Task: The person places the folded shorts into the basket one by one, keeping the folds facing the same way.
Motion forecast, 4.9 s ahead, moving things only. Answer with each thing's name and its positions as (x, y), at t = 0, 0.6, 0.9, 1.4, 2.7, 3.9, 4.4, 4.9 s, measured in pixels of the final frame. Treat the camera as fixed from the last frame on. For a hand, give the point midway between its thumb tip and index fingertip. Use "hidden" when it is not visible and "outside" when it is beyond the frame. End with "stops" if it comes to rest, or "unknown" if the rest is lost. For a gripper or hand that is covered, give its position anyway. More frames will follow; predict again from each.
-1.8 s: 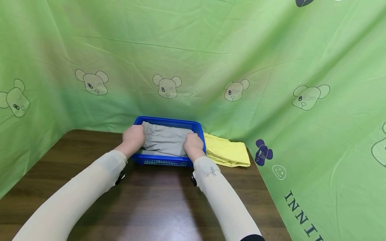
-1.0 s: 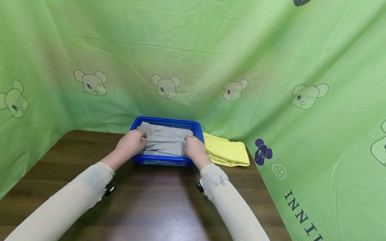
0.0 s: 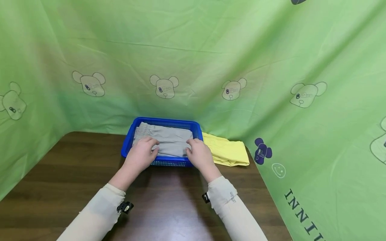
left hand: (162, 147) (178, 155) (185, 158) (199, 165) (224, 178) (225, 169) (222, 163) (220, 162)
right hand: (190, 146) (198, 146) (204, 147) (214, 149) (235, 150) (233, 156) (232, 157) (234, 161)

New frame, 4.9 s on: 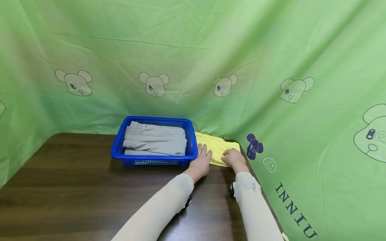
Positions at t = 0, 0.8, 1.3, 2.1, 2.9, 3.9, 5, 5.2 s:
folded yellow shorts: (217, 149) (218, 152) (219, 156) (220, 162) (220, 169) (216, 177) (207, 183) (205, 184)
left hand: (213, 159) (214, 163) (217, 168) (219, 176) (218, 182) (212, 190) (201, 197) (199, 199)
right hand: (227, 157) (230, 161) (232, 164) (236, 171) (236, 178) (233, 186) (225, 192) (223, 193)

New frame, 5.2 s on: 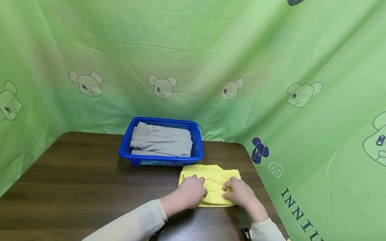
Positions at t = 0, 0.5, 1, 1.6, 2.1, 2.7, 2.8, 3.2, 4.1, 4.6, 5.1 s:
folded yellow shorts: (210, 186) (205, 187) (199, 188) (192, 188) (189, 188) (181, 188) (179, 188) (173, 188) (164, 187) stops
left hand: (204, 201) (198, 200) (192, 200) (183, 200) (180, 200) (170, 199) (168, 199) (161, 198) (151, 198) (147, 198) (148, 194)
right hand: (228, 196) (222, 198) (216, 198) (208, 198) (206, 199) (198, 198) (196, 198) (189, 199) (179, 198) stops

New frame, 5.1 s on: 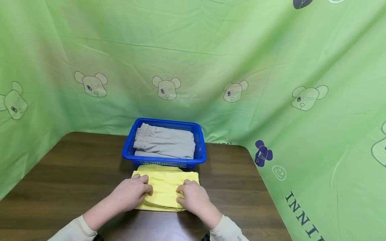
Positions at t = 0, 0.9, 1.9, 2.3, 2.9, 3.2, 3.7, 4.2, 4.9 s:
left hand: (150, 196) (149, 191) (143, 179) (141, 179) (141, 180) (142, 184) (143, 185) (147, 181) (149, 182)
right hand: (181, 198) (183, 196) (192, 184) (197, 180) (199, 186) (198, 188) (196, 188) (195, 186) (191, 185)

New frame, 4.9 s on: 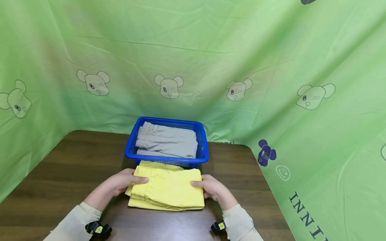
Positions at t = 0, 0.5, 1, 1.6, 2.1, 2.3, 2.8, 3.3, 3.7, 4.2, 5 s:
folded yellow shorts: (166, 186) (168, 186) (167, 184) (167, 183) (167, 181) (167, 181) (167, 178) (167, 169) (167, 162) (168, 154) (169, 140)
left hand: (151, 181) (150, 180) (149, 178) (147, 177) (147, 174) (146, 174) (145, 170) (146, 161) (146, 154) (147, 145) (149, 129)
right hand: (193, 184) (195, 182) (196, 181) (197, 178) (197, 174) (197, 174) (198, 172) (198, 165) (198, 159) (198, 151) (198, 137)

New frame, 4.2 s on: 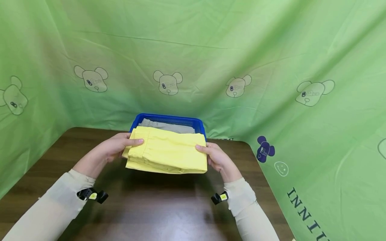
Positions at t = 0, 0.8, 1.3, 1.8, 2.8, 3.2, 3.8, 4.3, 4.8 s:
folded yellow shorts: (167, 151) (168, 136) (169, 132) (170, 129) (168, 131) stops
left hand: (147, 141) (149, 126) (150, 121) (152, 118) (148, 118) (147, 118) (149, 123) stops
right hand: (198, 148) (197, 134) (197, 130) (196, 128) (196, 129) (197, 131) (196, 134) stops

